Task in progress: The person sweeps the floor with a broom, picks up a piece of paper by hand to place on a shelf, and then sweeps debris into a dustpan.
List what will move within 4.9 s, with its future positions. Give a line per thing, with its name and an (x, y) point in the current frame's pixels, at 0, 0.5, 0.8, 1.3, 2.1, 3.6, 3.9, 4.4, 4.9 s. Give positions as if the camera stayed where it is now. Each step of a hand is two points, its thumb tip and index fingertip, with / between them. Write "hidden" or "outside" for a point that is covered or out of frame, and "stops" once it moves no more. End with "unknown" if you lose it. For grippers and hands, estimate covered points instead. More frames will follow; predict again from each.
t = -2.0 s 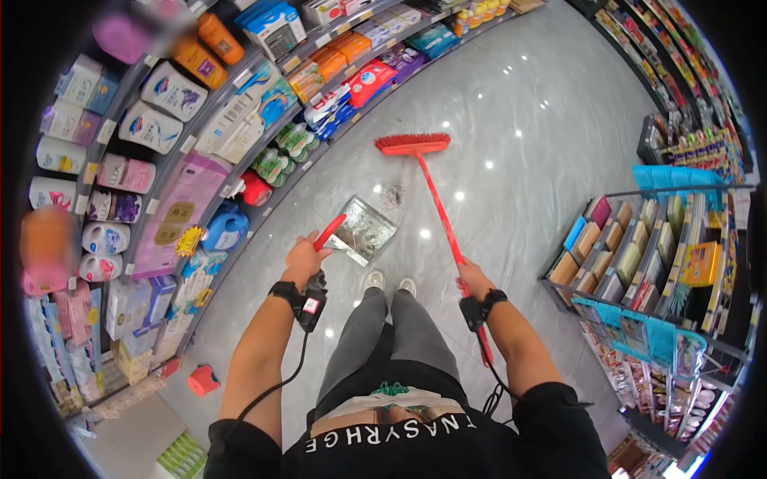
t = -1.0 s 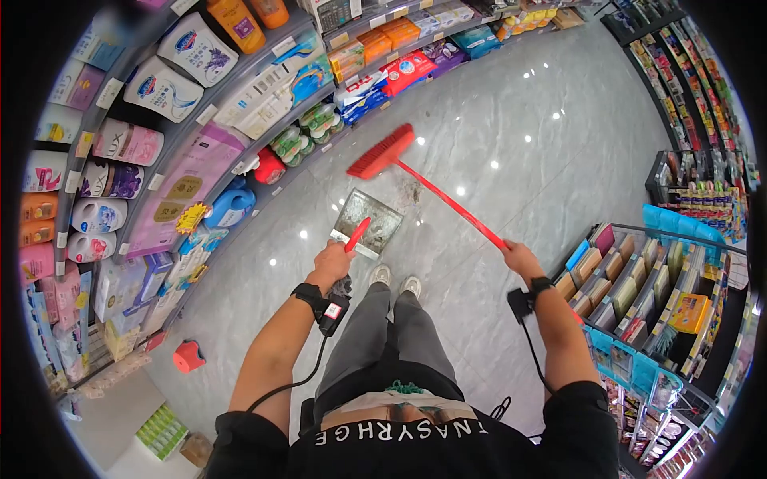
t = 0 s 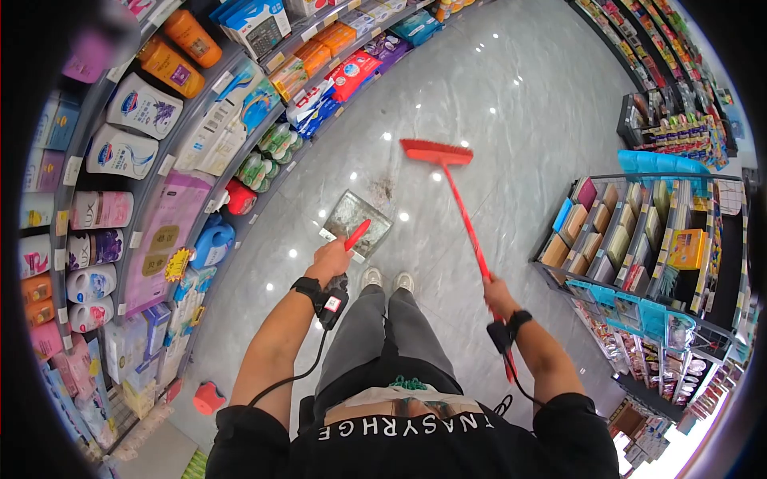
red long-handled broom: (463, 212) (437, 274) (446, 214) (424, 284) (454, 244) (388, 302) (383, 243) (366, 242) (405, 299)
metal dustpan with red handle: (356, 225) (356, 229) (351, 237) (339, 240) (335, 253) (315, 265) (304, 279) (299, 290) (313, 305)
left hand: (351, 254)/(343, 247) (348, 254)/(340, 250) (339, 263)/(331, 259) (339, 267)/(330, 264) (328, 273)/(318, 270) (316, 293)/(307, 296) (303, 308)/(296, 311) (299, 322)/(292, 325) (296, 332)/(289, 325)
right hand: (485, 280)/(484, 278) (499, 357)/(501, 346) (486, 287)/(487, 279) (492, 351)/(497, 340) (491, 332)/(499, 331) (485, 362)/(493, 354) (478, 303)/(488, 296) (435, 293)/(443, 299) (468, 367)/(471, 371)

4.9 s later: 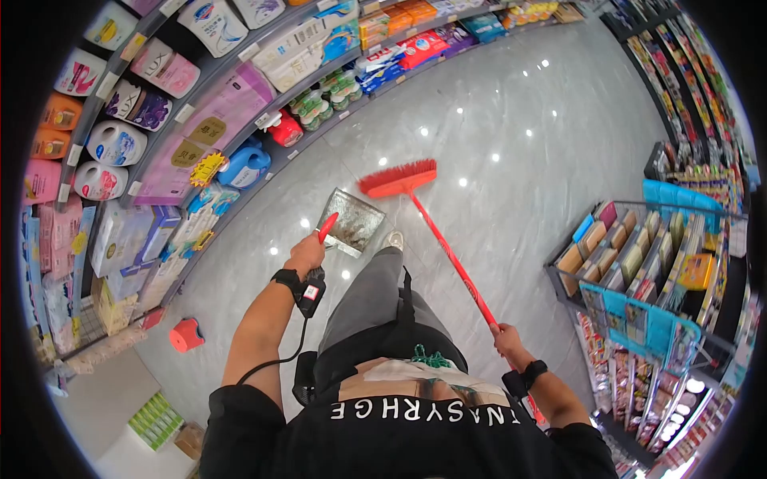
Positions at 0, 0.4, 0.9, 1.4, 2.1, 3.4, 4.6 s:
red long-handled broom: (441, 241) (476, 252) (405, 296) (410, 262) (364, 307) (395, 273) (427, 292)
metal dustpan with red handle: (350, 222) (354, 240) (342, 237) (327, 239) (304, 235) (266, 281) (297, 303)
left hand: (322, 246)/(316, 238) (319, 251)/(314, 241) (318, 252)/(312, 241) (309, 252)/(304, 250) (300, 256)/(294, 253) (234, 318)/(229, 316) (284, 319)/(278, 316)
right hand: (492, 324)/(492, 332) (484, 329)/(482, 329) (411, 372)/(412, 366) (418, 345)/(422, 335) (400, 398)/(406, 388) (468, 332)/(470, 321) (440, 354)/(442, 346)

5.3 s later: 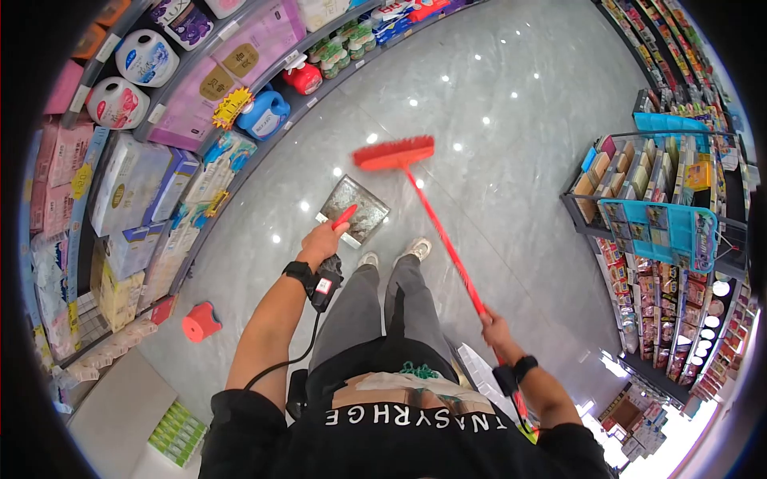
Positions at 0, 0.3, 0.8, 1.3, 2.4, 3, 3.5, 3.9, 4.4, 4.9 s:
red long-handled broom: (437, 225) (453, 162) (415, 272) (398, 159) (425, 287) (374, 322) (324, 338) (362, 307) (274, 343) (307, 321)
metal dustpan with red handle: (354, 211) (349, 213) (330, 220) (309, 238) (311, 272) (300, 281) (265, 286) (235, 292) (227, 297) (224, 316)
left hand: (346, 223)/(334, 227) (338, 231)/(326, 237) (334, 234)/(323, 239) (305, 259)/(299, 266) (283, 271)/(276, 271) (277, 279)/(270, 276) (244, 286)/(240, 280) (220, 297)/(218, 289) (217, 298)/(214, 290) (204, 327)/(202, 321)
right hand: (481, 313)/(483, 305) (469, 220)/(468, 217) (482, 343)/(485, 330) (432, 213)/(433, 206) (439, 369)/(446, 358) (361, 391)/(373, 381) (320, 421)/(328, 416) (350, 386)/(358, 385) (308, 421)/(316, 417) (334, 390)/(342, 386)

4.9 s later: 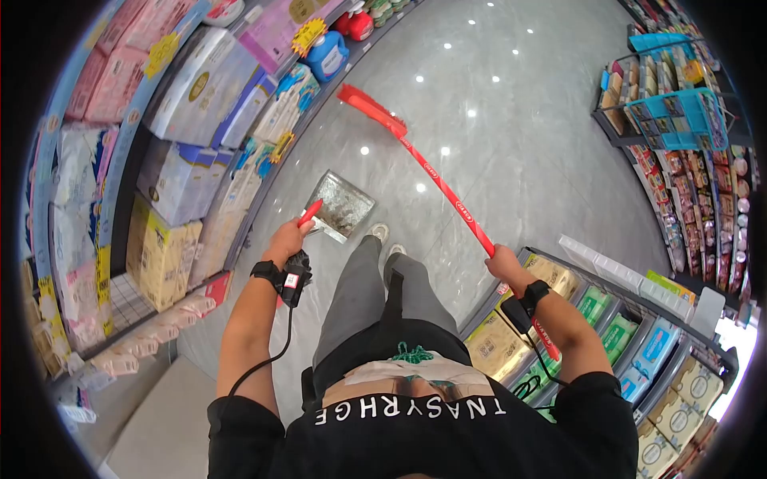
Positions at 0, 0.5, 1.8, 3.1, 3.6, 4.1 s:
red long-handled broom: (445, 188) (398, 267) (436, 251) (377, 351) (401, 308) (391, 358)
metal dustpan with red handle: (339, 206) (321, 247) (301, 297) (323, 348) (327, 366) (334, 365)
left hand: (313, 222)/(303, 226) (304, 257)/(296, 259) (283, 320)/(278, 318) (313, 368)/(311, 366) (322, 386)/(319, 384) (329, 387)/(321, 385)
right hand: (487, 264)/(492, 259) (481, 327)/(485, 319) (460, 319)/(464, 316) (467, 379)/(472, 369) (468, 352)/(470, 344) (486, 386)/(489, 381)

